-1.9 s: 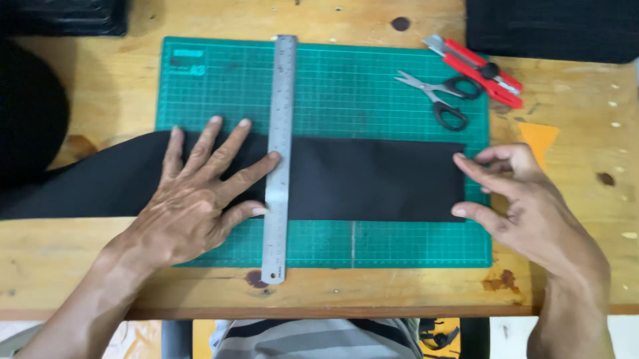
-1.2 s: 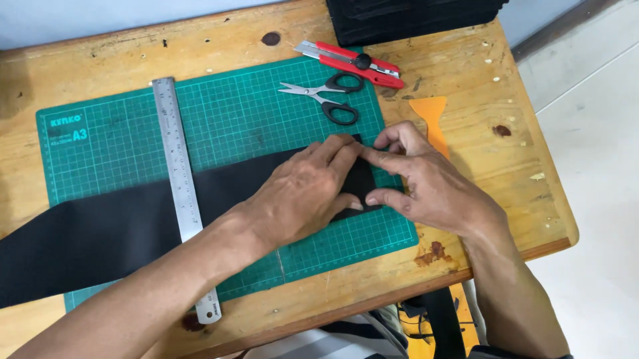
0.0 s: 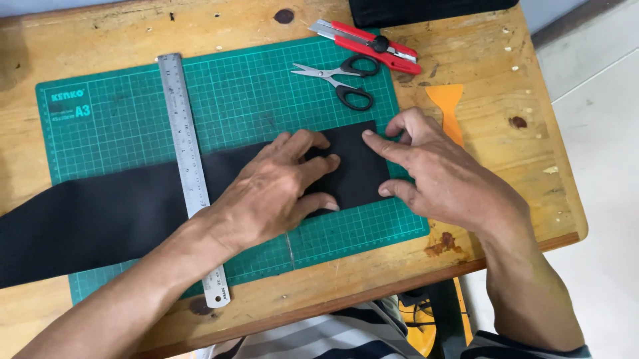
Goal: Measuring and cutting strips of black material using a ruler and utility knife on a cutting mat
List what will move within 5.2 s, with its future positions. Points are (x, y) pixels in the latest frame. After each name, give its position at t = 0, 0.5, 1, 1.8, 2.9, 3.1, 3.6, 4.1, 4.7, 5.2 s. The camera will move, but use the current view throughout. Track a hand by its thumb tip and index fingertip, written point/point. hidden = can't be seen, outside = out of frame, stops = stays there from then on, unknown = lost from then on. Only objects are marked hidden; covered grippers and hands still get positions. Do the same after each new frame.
steel ruler: (193, 181) (193, 181) (193, 181) (193, 181) (193, 181) (186, 177) (185, 178) (184, 172) stops
left hand: (333, 206)/(337, 159) (282, 216)/(286, 169) (263, 221)/(266, 173) (260, 220)/(267, 171) (212, 168)/(207, 151) (201, 172)/(181, 134) (181, 228)/(174, 176) (187, 249)/(185, 172) (170, 249)/(172, 175) (186, 257)/(178, 168)

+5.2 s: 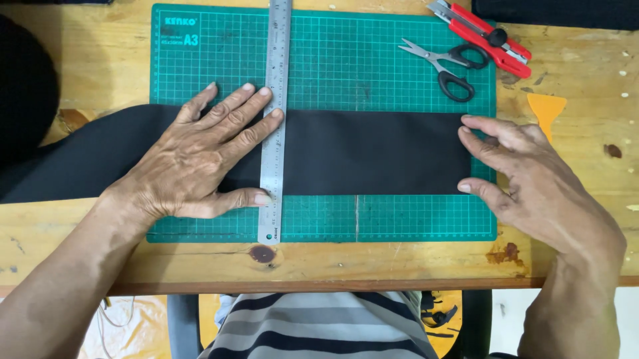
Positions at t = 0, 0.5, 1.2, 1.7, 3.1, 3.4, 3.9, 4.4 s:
left hand: (266, 200)/(280, 112) (266, 199)/(282, 111) (268, 192)/(283, 112) (268, 194)/(288, 114) (452, 170)/(471, 117) (459, 167)/(470, 125) (463, 176)/(473, 124) (463, 176)/(476, 124)
right hand: (463, 190)/(458, 136) (465, 190)/(460, 134) (465, 188)/(461, 138) (466, 189)/(465, 135) (463, 189)/(466, 134) (467, 187)/(471, 137) (476, 182)/(477, 160) (480, 180)/(480, 160)

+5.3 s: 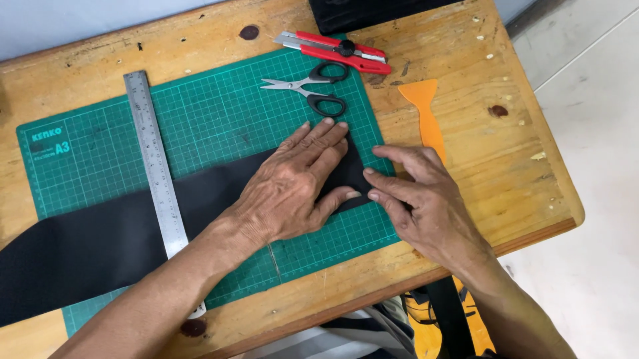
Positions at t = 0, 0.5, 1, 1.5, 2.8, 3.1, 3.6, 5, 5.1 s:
left hand: (354, 193)/(348, 139) (354, 195)/(347, 140) (354, 194)/(346, 139) (354, 200)/(337, 146) (186, 216)/(163, 185) (135, 201)/(128, 186) (150, 234)/(153, 192) (196, 242)/(180, 218) (191, 243)/(177, 219)
right hand: (370, 188)/(362, 174) (372, 188)/(360, 170) (370, 188)/(359, 170) (369, 192)/(342, 163) (361, 199)/(346, 162) stops

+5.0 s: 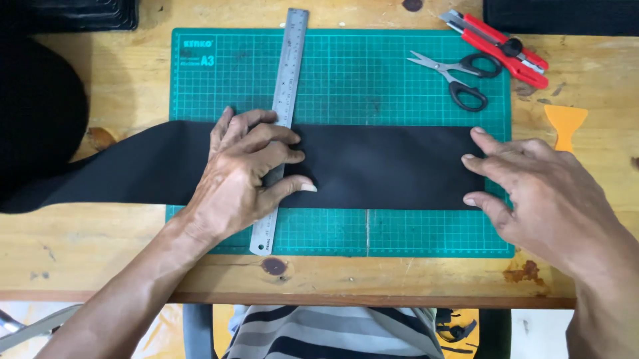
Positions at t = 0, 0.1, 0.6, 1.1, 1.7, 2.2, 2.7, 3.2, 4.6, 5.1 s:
left hand: (309, 188)/(300, 161) (306, 187)/(298, 161) (282, 188)/(291, 148) (249, 167)/(265, 134) (259, 194)/(266, 131) (270, 209)/(269, 140) (270, 205)/(270, 135) (271, 205)/(270, 137) (273, 215)/(274, 139) (272, 216)/(273, 140)

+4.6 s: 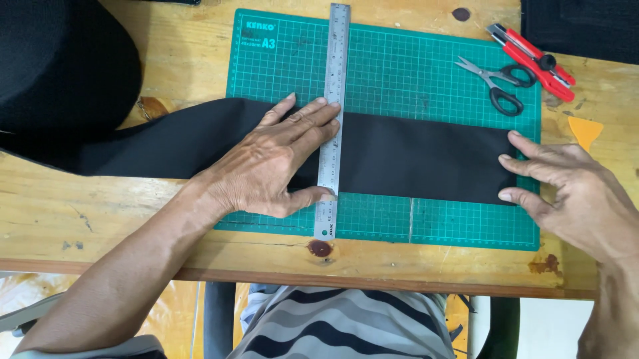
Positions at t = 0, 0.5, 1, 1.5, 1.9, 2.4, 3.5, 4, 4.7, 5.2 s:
left hand: (329, 196)/(338, 121) (328, 196)/(337, 123) (328, 196)/(338, 123) (327, 196)/(337, 124) (329, 197)/(337, 123) (328, 197)/(338, 123) (328, 208)/(338, 124) stops

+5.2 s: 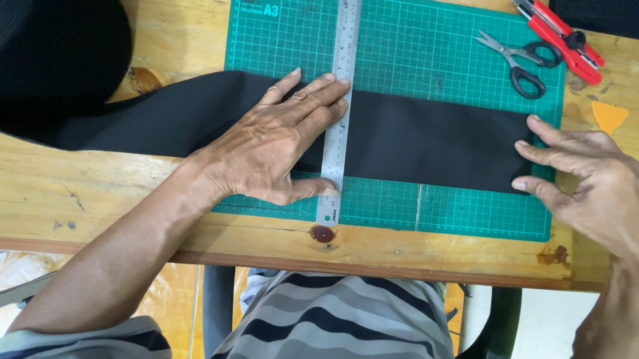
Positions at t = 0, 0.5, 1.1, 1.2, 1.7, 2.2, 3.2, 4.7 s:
red utility knife: (561, 40) (561, 40) (561, 40) (561, 40) (561, 40) (561, 40) (561, 40) (610, 27)
left hand: (331, 192)/(346, 103) (333, 191)/(348, 102) (335, 181)/(349, 102) (335, 181)/(349, 103) (335, 179)/(347, 107) (333, 179)/(349, 104) (333, 179)/(349, 99) (336, 171)/(351, 103)
right hand: (520, 184)/(521, 142) (520, 185)/(520, 142) (520, 188)/(518, 147) (521, 188)/(518, 148) (577, 121)/(571, 106) (518, 59)/(527, 45) outside (595, 61)/(609, 42)

